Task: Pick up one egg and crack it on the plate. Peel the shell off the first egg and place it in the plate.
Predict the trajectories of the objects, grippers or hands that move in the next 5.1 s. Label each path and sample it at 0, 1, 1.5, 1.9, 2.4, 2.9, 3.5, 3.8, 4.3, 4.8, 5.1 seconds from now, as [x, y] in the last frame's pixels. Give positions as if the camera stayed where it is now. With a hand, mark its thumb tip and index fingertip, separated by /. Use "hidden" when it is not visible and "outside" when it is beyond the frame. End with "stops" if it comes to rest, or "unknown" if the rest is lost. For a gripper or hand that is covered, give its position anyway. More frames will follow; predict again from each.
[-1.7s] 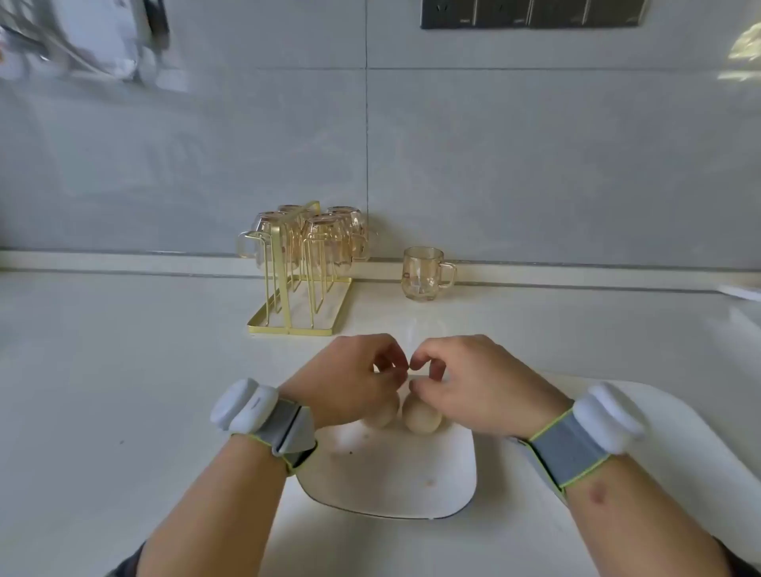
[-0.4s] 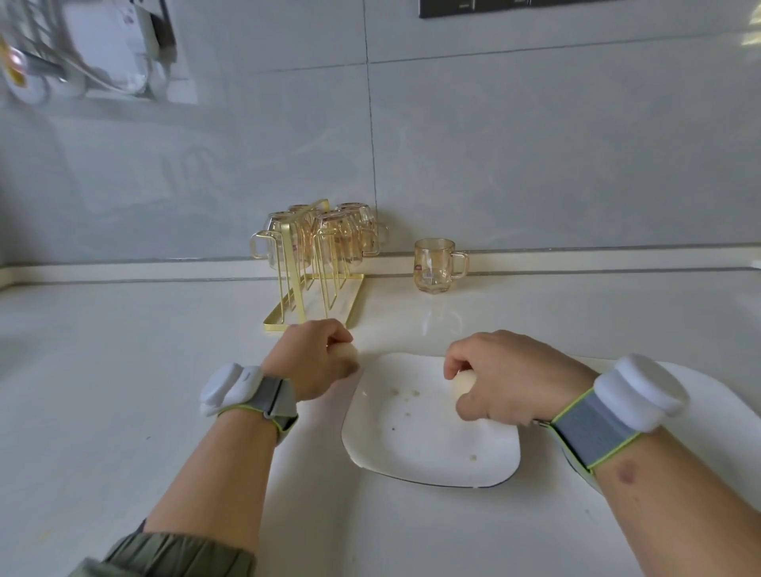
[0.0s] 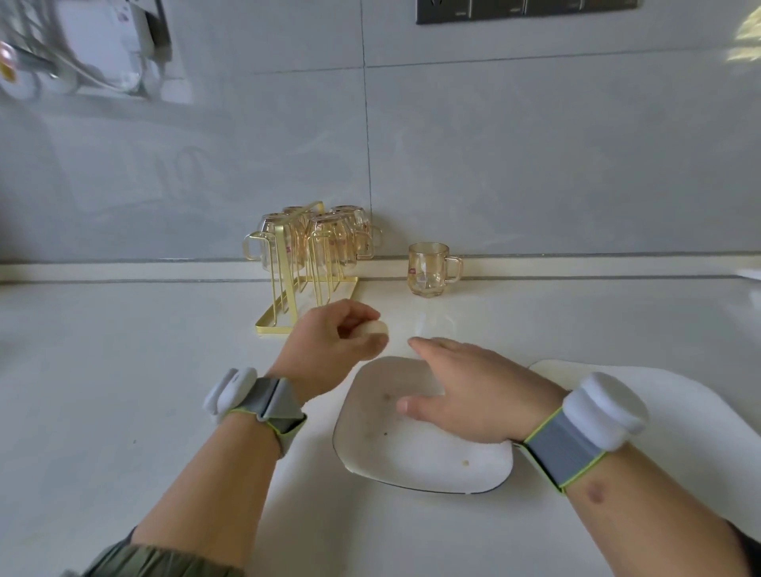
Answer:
beige egg: [370, 332] [416, 336] [426, 346] [423, 341] [423, 341] [426, 344] [419, 344] [415, 343] [423, 339] [425, 336] [423, 327]
beige egg: [464, 397] [479, 417] stops
left hand: [380, 332]/[377, 316] [408, 299]/[416, 320] [421, 326]/[417, 327] [419, 321]/[413, 325] [414, 320]/[411, 324] [418, 323]/[418, 322] [406, 324]/[410, 332] [400, 318]/[412, 332] [421, 324]/[434, 332] [424, 328]/[432, 333] [415, 317]/[425, 318]
right hand: [395, 399]/[411, 356] [412, 332]/[401, 316] [426, 339]/[409, 340] [421, 333]/[407, 334] [429, 332]/[403, 337] [436, 328]/[407, 335] [421, 330]/[408, 340] [423, 327]/[399, 317] [428, 315]/[402, 307] [432, 312]/[429, 324] [435, 303]/[408, 298]

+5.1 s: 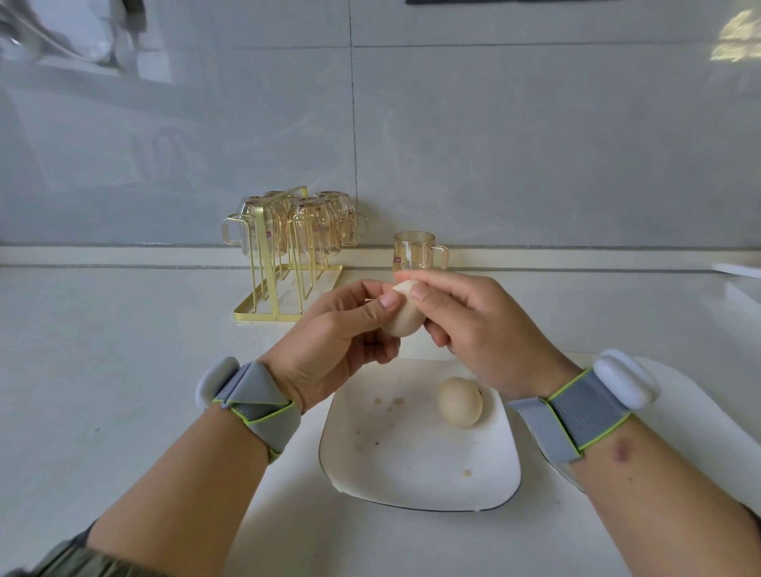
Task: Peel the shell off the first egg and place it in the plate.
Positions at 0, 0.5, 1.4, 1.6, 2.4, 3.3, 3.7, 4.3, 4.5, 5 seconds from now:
left hand: [396, 299]/[407, 302] [401, 300]/[391, 313] [389, 294]/[389, 303] [386, 292]/[388, 301] [395, 286]/[401, 302] [382, 282]/[410, 307] [384, 283]/[406, 296] [394, 291]/[415, 313] [395, 294]/[417, 317] [390, 289]/[411, 318]
right hand: [417, 284]/[389, 280] [412, 287]/[393, 303] [415, 287]/[400, 307] [412, 286]/[390, 301] [417, 288]/[396, 268] [409, 297]/[393, 270] [409, 296]/[388, 279] [403, 294]/[400, 276] [403, 294]/[398, 282] [405, 294]/[404, 283]

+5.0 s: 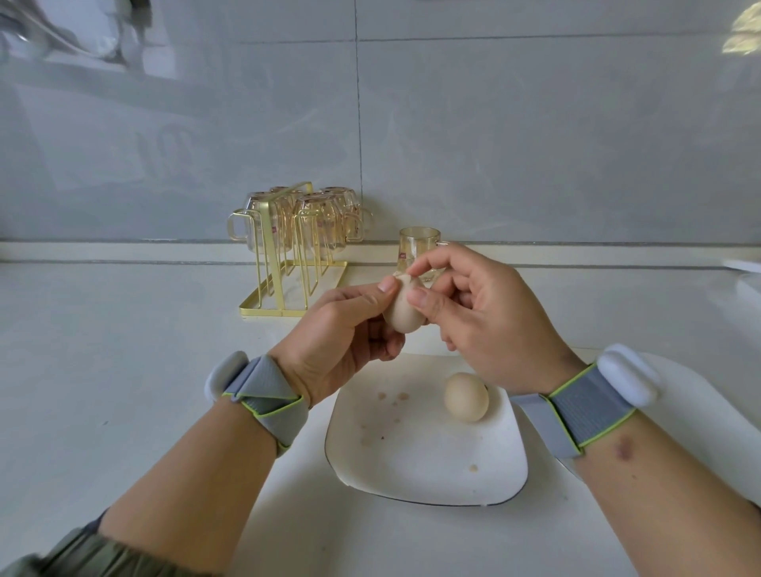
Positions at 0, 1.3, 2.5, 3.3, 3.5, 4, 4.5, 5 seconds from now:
left hand: [396, 283]/[417, 312] [396, 280]/[407, 284] [402, 287]/[399, 298] [403, 297]/[402, 293] [408, 301]/[404, 295] [404, 303]/[403, 293] [405, 306]/[404, 292] [398, 295]/[403, 286]
right hand: [411, 288]/[410, 277] [414, 306]/[406, 276] [415, 306]/[402, 284] [413, 303]/[395, 278] [413, 298]/[398, 280] [417, 286]/[400, 262] [417, 290]/[403, 265] [413, 294]/[385, 284]

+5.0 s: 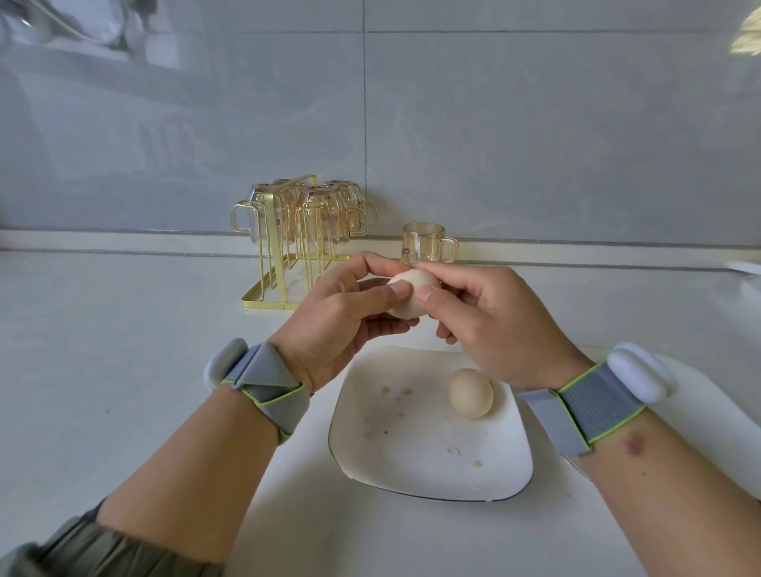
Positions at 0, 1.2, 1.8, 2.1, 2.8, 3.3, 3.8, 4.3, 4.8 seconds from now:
left hand: [405, 289]/[409, 280] [413, 305]/[414, 284] [395, 275]/[414, 277] [392, 276]/[415, 282] [390, 267]/[416, 288] [392, 271]/[421, 299] [393, 277]/[425, 309] [393, 261]/[429, 311] [402, 271]/[424, 313]
right hand: [420, 287]/[393, 276] [431, 278]/[397, 275] [426, 293]/[401, 253] [433, 290]/[401, 258] [428, 294]/[399, 255] [425, 301]/[395, 258] [426, 294]/[399, 263] [415, 281]/[400, 279] [426, 293]/[399, 275]

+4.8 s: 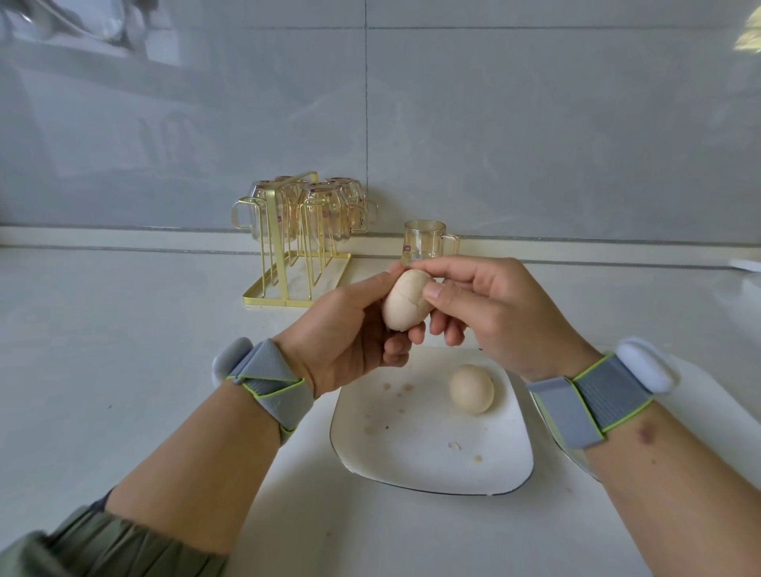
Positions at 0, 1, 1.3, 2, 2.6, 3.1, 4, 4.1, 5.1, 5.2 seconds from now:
left hand: [404, 267]/[426, 309] [400, 270]/[417, 280] [404, 257]/[423, 288] [417, 285]/[413, 292] [421, 299]/[405, 292] [399, 276]/[414, 291] [412, 267]/[448, 295] [411, 266]/[445, 298] [405, 246]/[438, 290] [413, 253]/[445, 290]
right hand: [428, 289]/[401, 271] [400, 329]/[416, 254] [406, 302]/[404, 269] [436, 272]/[410, 277] [437, 271]/[413, 293] [445, 277]/[427, 271] [434, 262]/[421, 289] [436, 261]/[427, 292] [416, 264]/[399, 276] [428, 255]/[400, 264]

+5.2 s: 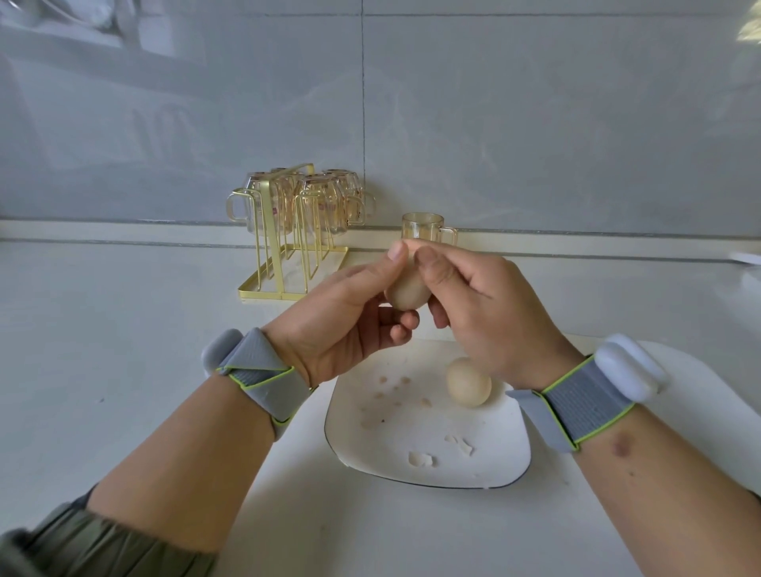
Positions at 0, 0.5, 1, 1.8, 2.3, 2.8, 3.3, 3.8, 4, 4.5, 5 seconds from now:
left hand: [409, 243]/[441, 281] [418, 262]/[437, 293] [408, 253]/[425, 283] [422, 275]/[422, 280] [419, 280]/[421, 277] [402, 264]/[426, 273] [419, 277]/[425, 285] [418, 281]/[428, 283] [414, 283]/[430, 289] [400, 265]/[425, 270] [420, 281]/[432, 284]
right hand: [424, 245]/[396, 255] [440, 241]/[443, 294] [449, 244]/[444, 281] [434, 244]/[417, 285] [441, 247]/[436, 287] [456, 260]/[431, 272] [441, 244]/[450, 296] [443, 246]/[437, 282] [453, 244]/[435, 270] [451, 262]/[429, 279] [435, 242]/[436, 294]

